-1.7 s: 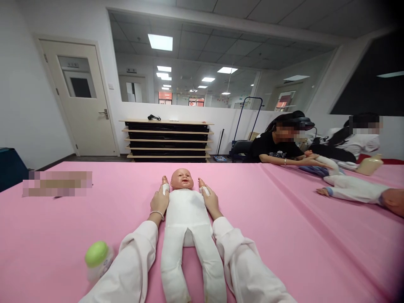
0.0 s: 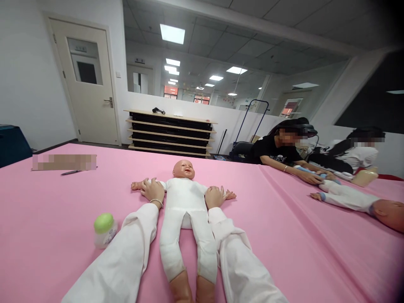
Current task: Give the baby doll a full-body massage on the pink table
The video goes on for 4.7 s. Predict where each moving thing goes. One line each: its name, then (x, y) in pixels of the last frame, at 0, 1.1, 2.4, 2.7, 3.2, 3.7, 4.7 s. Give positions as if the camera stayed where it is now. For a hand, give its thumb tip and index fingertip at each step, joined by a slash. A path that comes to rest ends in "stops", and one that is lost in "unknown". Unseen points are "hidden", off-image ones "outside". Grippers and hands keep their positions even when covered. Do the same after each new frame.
left hand: (156, 181)/(157, 179) (119, 221)/(112, 199) (214, 251)/(210, 200) (207, 246)/(210, 206) (188, 211)/(196, 210) (180, 201)/(184, 192) (179, 194)/(184, 188)
right hand: (209, 185)/(212, 183) (183, 192)/(176, 188) unknown

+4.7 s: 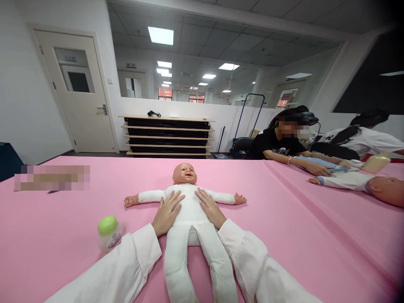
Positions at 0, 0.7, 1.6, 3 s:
left hand: (181, 204)/(185, 196) (181, 208)/(186, 194) (183, 195)/(187, 189) (190, 221)/(197, 205)
right hand: (199, 201)/(194, 192) (198, 202)/(192, 192) (195, 193)/(189, 190) (187, 218)/(179, 209)

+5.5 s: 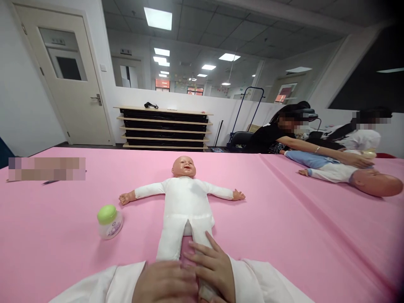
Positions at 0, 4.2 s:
left hand: (180, 301)/(198, 288) (170, 280)/(181, 280)
right hand: outside/(183, 267) outside/(190, 300)

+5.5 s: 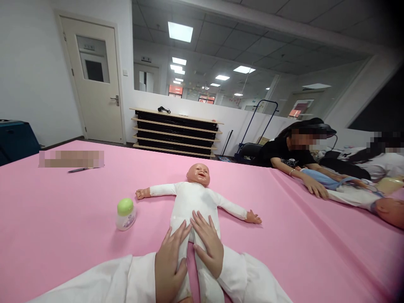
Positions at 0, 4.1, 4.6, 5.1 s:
left hand: (183, 254)/(190, 227) (197, 262)/(199, 230) outside (184, 245)/(191, 231)

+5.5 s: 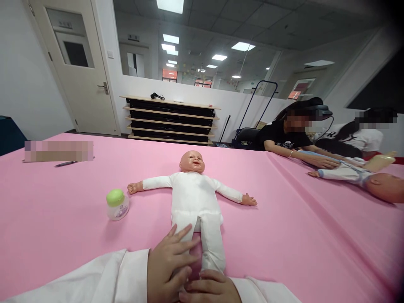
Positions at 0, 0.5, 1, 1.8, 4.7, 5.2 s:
left hand: (191, 266)/(204, 255) (180, 279)/(199, 273) (182, 282)/(196, 285) (181, 191)/(183, 177) unknown
right hand: outside/(180, 298) (221, 302)/(202, 265) outside unknown

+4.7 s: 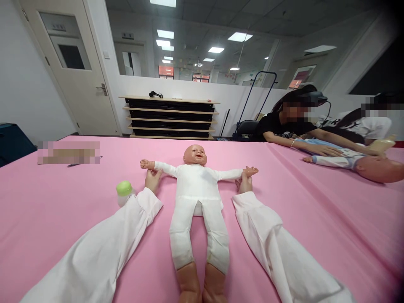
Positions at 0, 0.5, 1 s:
right hand: (229, 171)/(232, 167) (234, 168)/(235, 165) (246, 170)/(244, 168)

